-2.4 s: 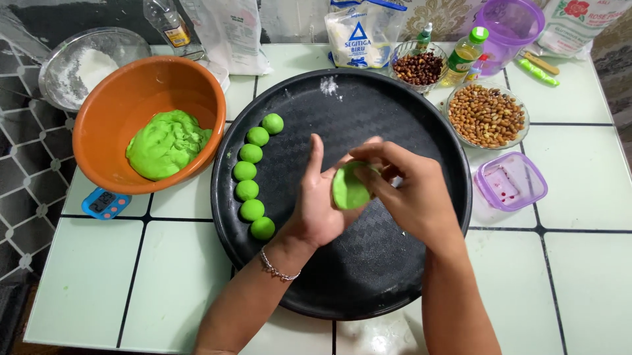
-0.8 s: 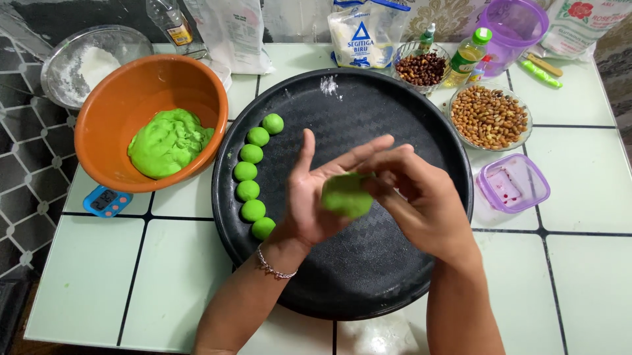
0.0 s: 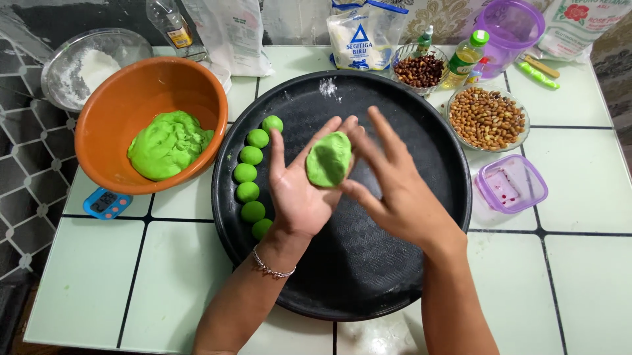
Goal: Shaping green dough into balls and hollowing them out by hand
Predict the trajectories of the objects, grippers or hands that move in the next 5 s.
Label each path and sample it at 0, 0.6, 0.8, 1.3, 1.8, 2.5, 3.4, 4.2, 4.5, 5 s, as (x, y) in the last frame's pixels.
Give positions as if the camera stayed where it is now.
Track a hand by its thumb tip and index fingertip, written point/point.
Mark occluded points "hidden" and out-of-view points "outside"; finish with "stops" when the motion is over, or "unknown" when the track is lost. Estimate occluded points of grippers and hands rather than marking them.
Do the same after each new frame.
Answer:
flattened green dough piece: (328, 160) (326, 161) (327, 162) (338, 168) (340, 169) (341, 171) (334, 160) (334, 162) (332, 162) (327, 160)
left hand: (274, 131)/(338, 118) (274, 131)/(341, 117) (276, 131)/(341, 117) (331, 148)/(352, 121) (339, 150)/(352, 123) (304, 132)/(359, 126) (283, 129)/(350, 118) (284, 130)/(346, 120) (283, 131)/(346, 119) (274, 129)/(340, 116)
right hand: (345, 186)/(348, 128) (344, 203)/(333, 163) (345, 204)/(336, 160) (356, 189)/(352, 145) (357, 189)/(360, 133) (351, 197)/(347, 147) (338, 205)/(321, 171) (334, 210)/(318, 178) (331, 215)/(316, 185) (338, 214)/(323, 183)

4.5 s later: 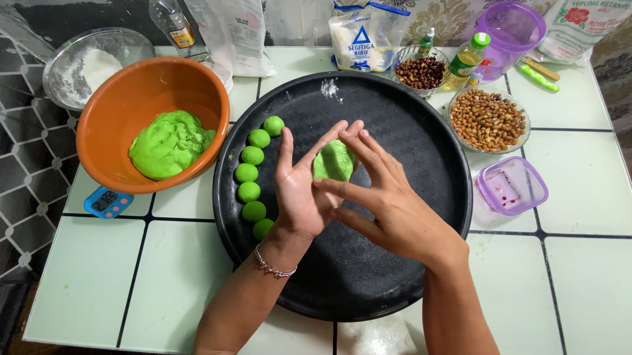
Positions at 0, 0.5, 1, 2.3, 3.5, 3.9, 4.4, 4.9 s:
flattened green dough piece: (333, 163) (328, 160) (324, 159) (340, 168) (345, 175) (343, 174) (337, 164) (342, 169)
left hand: (284, 131)/(346, 120) (275, 129)/(340, 117) (268, 130)/(336, 113) (292, 130)/(359, 121) (302, 131)/(368, 130) (300, 132)/(366, 128) (288, 128)/(353, 120) (297, 129)/(360, 126)
right hand: (331, 215)/(316, 186) (338, 215)/(323, 183) (348, 204)/(334, 168) (360, 188)/(352, 148) (350, 198)/(344, 153) (348, 205)/(338, 157) (339, 219)/(328, 181) (355, 199)/(344, 165)

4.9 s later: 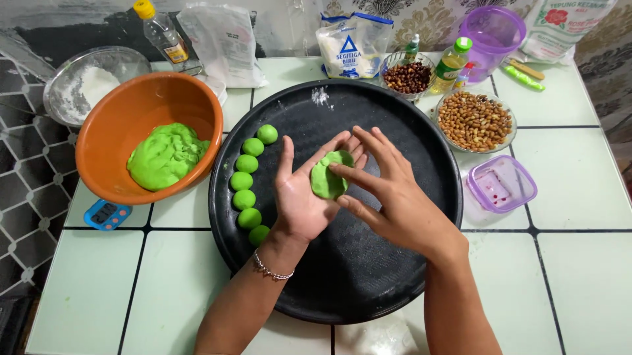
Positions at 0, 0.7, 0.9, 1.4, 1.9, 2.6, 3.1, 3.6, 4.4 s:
left hand: (286, 138)/(347, 132) (288, 138)/(352, 131) (286, 138)/(351, 131) (282, 137)/(345, 128) (272, 138)/(338, 126) (278, 136)/(341, 129) stops
right hand: (343, 202)/(331, 169) (335, 204)/(326, 166) (337, 207)/(328, 160) (329, 221)/(312, 195) (339, 210)/(326, 179) (342, 205)/(333, 168) (341, 207)/(334, 166) (339, 205)/(330, 169) (343, 201)/(341, 154)

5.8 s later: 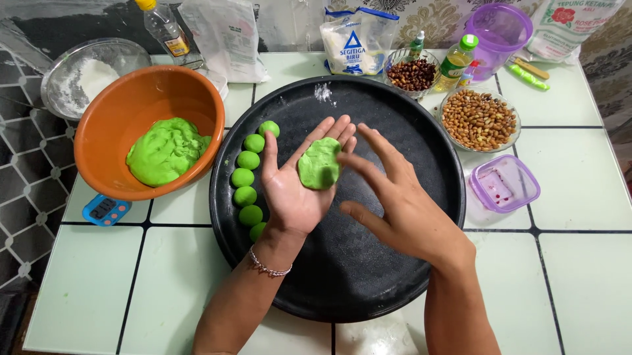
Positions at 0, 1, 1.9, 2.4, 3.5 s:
flattened green dough piece: (320, 163) (326, 167) (333, 174) (335, 175) (318, 165)
left hand: (268, 132)/(333, 118) (277, 133)/(343, 122) (286, 135)/(352, 128) (291, 133)/(357, 128) (268, 136)/(326, 123)
right hand: (344, 207)/(337, 160) (345, 202)/(343, 148) (342, 200)/(331, 163) (338, 205)/(326, 172) (329, 219)/(321, 168)

